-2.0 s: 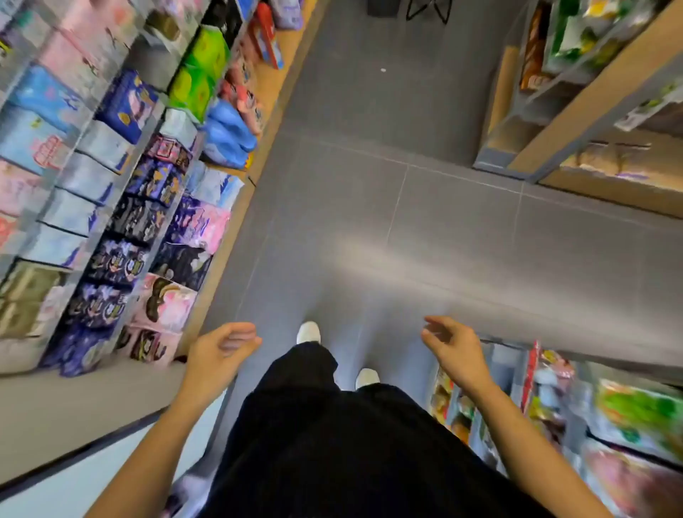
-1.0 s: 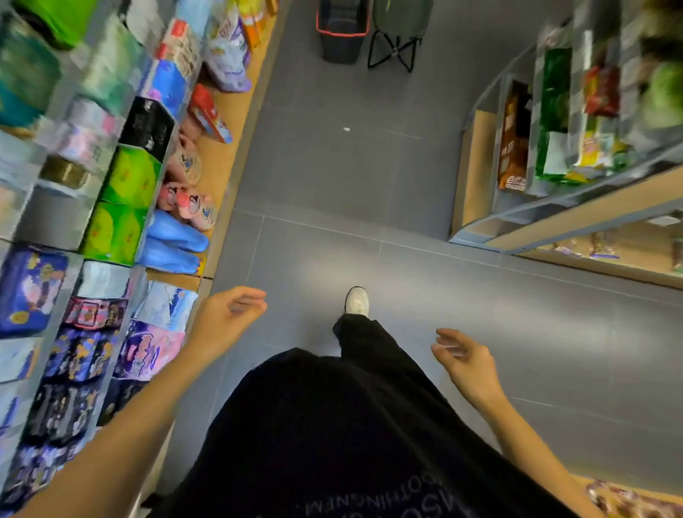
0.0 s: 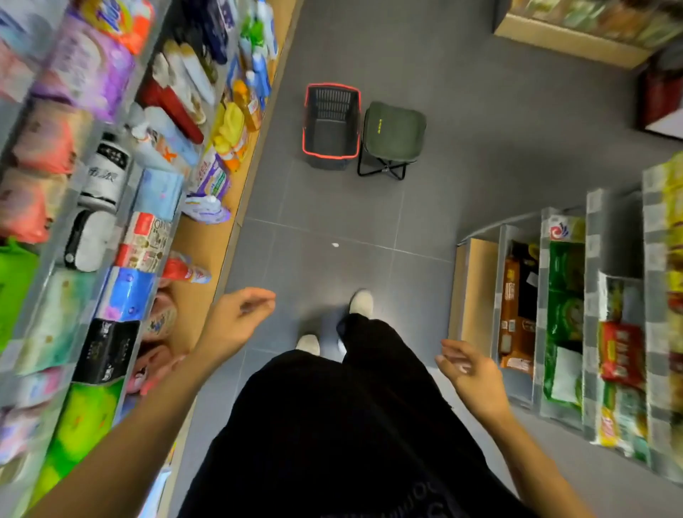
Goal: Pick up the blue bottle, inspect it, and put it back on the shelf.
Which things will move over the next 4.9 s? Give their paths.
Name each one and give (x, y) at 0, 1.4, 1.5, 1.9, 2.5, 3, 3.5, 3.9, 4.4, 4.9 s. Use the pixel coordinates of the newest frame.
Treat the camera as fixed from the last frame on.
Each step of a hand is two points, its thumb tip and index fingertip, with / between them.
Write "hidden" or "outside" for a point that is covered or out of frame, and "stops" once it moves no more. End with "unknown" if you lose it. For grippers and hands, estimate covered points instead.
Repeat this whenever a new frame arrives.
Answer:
small blue detergent bottle with white cap: (254, 89) (254, 89) (254, 89) (254, 89) (254, 89) (261, 80) (279, 43) (300, 53) (317, 59) (315, 47)
left hand: (271, 307)/(276, 299) outside outside outside (286, 82)/(284, 83) (268, 96)/(256, 94) (288, 44)/(275, 45) (311, 51)/(291, 51) (322, 63)/(309, 55) (325, 52)/(306, 49)
right hand: (438, 358)/(441, 345) outside outside outside (266, 78)/(245, 76) (260, 73)/(251, 74) (276, 21)/(265, 12) (291, 24)/(288, 21) (318, 25)/(307, 24) (314, 24)/(308, 17)

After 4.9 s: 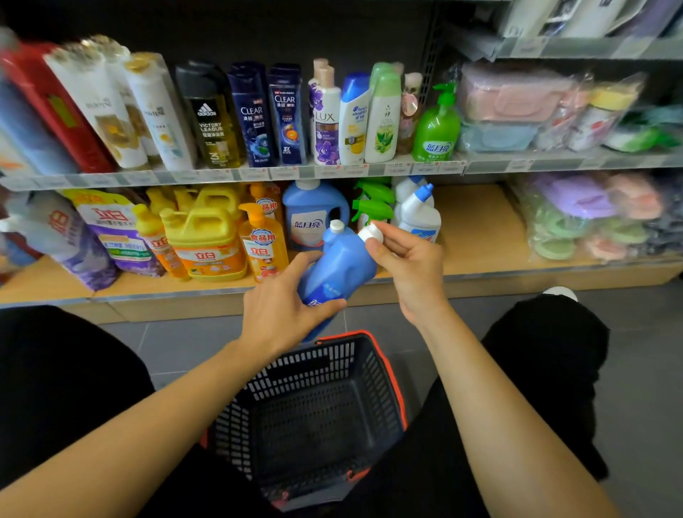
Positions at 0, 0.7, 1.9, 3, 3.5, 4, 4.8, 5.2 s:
small blue detergent bottle with white cap: (337, 276) (333, 318) (323, 318) (308, 259) (300, 264) (299, 270) (305, 250) (312, 246)
left hand: (345, 303)/(321, 257) (334, 326)/(334, 295) (338, 323)/(325, 290) (294, 247)/(302, 227) (295, 258)/(295, 240) (300, 265)/(314, 250) (312, 285)/(313, 261) (310, 290)/(307, 249)
right hand: (368, 241)/(373, 222) (367, 246)/(354, 232) (357, 257)/(360, 238) (318, 278)/(317, 252) (315, 271)/(312, 250) (316, 272)/(313, 254) (333, 244)/(336, 222) (339, 235)/(353, 215)

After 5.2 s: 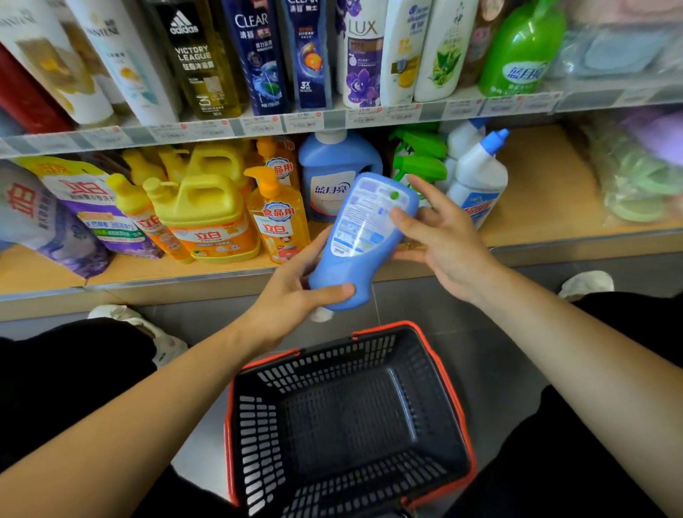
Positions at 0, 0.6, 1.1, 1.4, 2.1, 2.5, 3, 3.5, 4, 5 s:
small blue detergent bottle with white cap: (361, 239) (310, 284) (306, 309) (305, 314) (299, 323) stops
small blue detergent bottle with white cap: (373, 210) (373, 210) (370, 228) (368, 228) (355, 281) (359, 277) (354, 270) (360, 262) (361, 266) (365, 235)
left hand: (352, 291)/(343, 232) (319, 283)/(311, 253) (307, 319)/(305, 290) (311, 323)/(309, 291) (351, 298)/(350, 273) (365, 295)/(355, 269) (358, 293)/(347, 265) (360, 274)/(359, 259) (353, 240)/(361, 213) (343, 295)/(342, 279)
right hand: (391, 214)/(404, 181) (380, 227)/(387, 189) (367, 227)/(375, 215) (371, 220)/(375, 209) (390, 235)/(384, 216) (391, 217)/(389, 213) (395, 215)/(389, 200) (389, 206)/(377, 221) (362, 277)/(357, 232) (391, 216)/(386, 194)

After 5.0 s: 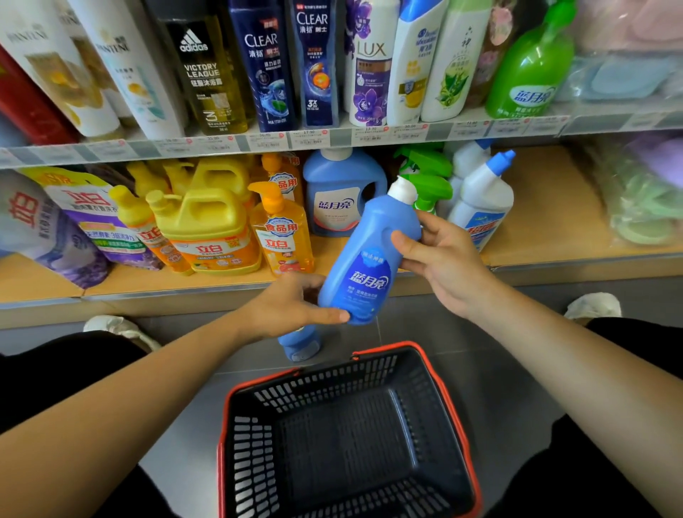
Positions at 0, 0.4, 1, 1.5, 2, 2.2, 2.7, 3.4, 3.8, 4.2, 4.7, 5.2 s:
small blue detergent bottle with white cap: (369, 256) (356, 245) (364, 273) (368, 267) (365, 274) (371, 267) (359, 267) (328, 313) (325, 316) (323, 329) stops
large blue detergent jug with handle: (343, 191) (343, 191) (343, 191) (343, 191) (343, 191) (343, 191) (343, 191) (343, 191) (339, 197) (335, 206) (365, 235) (379, 317)
left hand: (345, 316)/(344, 298) (327, 254)/(315, 238) (358, 276)/(362, 239) (340, 261)/(338, 231) (333, 257)/(324, 210) (355, 325)/(354, 283) (334, 293)/(324, 263) (331, 322)/(324, 298) (330, 317)/(323, 298) (323, 283)/(321, 279) (307, 218)/(295, 201) (354, 246)/(348, 221)
right hand: (395, 237)/(391, 214) (412, 233)/(420, 234) (359, 293)/(360, 252) (365, 285)/(369, 244) (361, 275)/(375, 208) (371, 264)/(395, 211) (387, 282)/(389, 264) (352, 221)/(390, 188) (355, 223)/(375, 211) (338, 215)/(343, 212) (368, 238)/(379, 234) (391, 308)/(420, 299)

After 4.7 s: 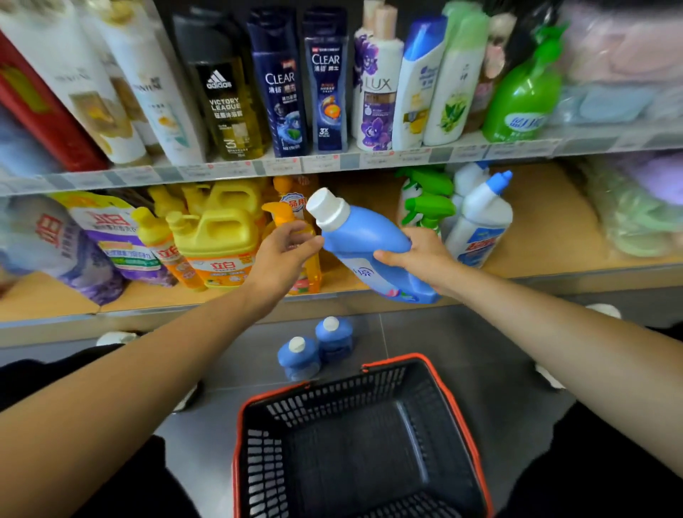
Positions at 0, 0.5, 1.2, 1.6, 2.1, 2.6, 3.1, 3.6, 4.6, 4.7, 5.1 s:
large blue detergent jug with handle: (374, 251) (394, 328) (382, 322) (380, 339) (400, 309) (433, 302) (462, 314) (466, 314) (426, 306) stops
left hand: (319, 235)/(307, 220) (366, 262)/(361, 239) (345, 251)/(329, 241) (343, 231)/(359, 219) (363, 287)/(359, 257) (379, 296)/(389, 305) (409, 360)/(411, 306) (418, 376)/(410, 299) (380, 341)/(377, 311) (386, 330)/(380, 296) (397, 359)/(396, 305)
right hand: (376, 254)/(386, 250) (402, 319)/(429, 311) (366, 324)/(415, 319) (388, 320)/(423, 321) (415, 287)/(447, 301) (458, 293)/(434, 282) (465, 286)/(436, 267) (471, 266)/(453, 256) (480, 245)/(456, 228) stops

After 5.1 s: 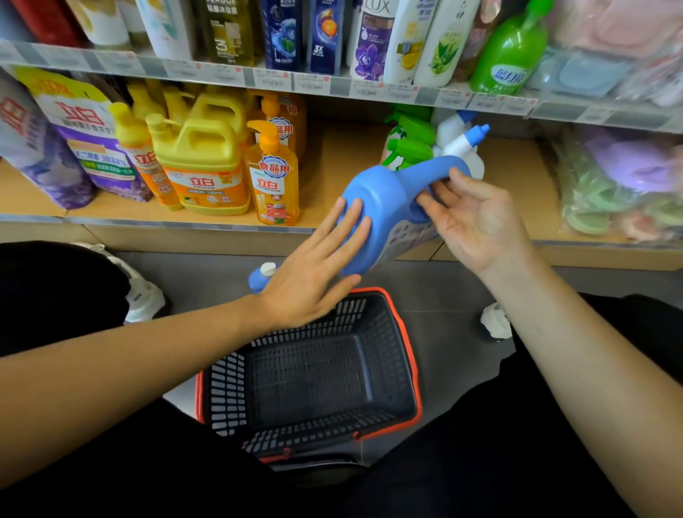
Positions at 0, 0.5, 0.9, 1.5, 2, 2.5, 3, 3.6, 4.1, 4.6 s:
large blue detergent jug with handle: (393, 211) (394, 217) (408, 241) (392, 245) (350, 178) (340, 172) (339, 172) (332, 163) (332, 154) (335, 151)
left hand: (359, 268)/(364, 216) (317, 251)/(323, 244) (339, 206)/(345, 204) (334, 179)/(332, 183) (338, 126)/(325, 107) (328, 149)/(317, 107) (287, 235)/(287, 225) (273, 275)/(272, 263) (259, 259)/(261, 246) (255, 270)/(253, 256)
right hand: (443, 171)/(428, 157) (444, 176)/(429, 167) (421, 218)/(414, 218) (394, 233)/(408, 239) (363, 201)/(375, 189) (353, 191)/(363, 180) (345, 179)/(367, 170) (343, 164)/(365, 157) (332, 200)/(339, 166) (306, 268)/(298, 241)

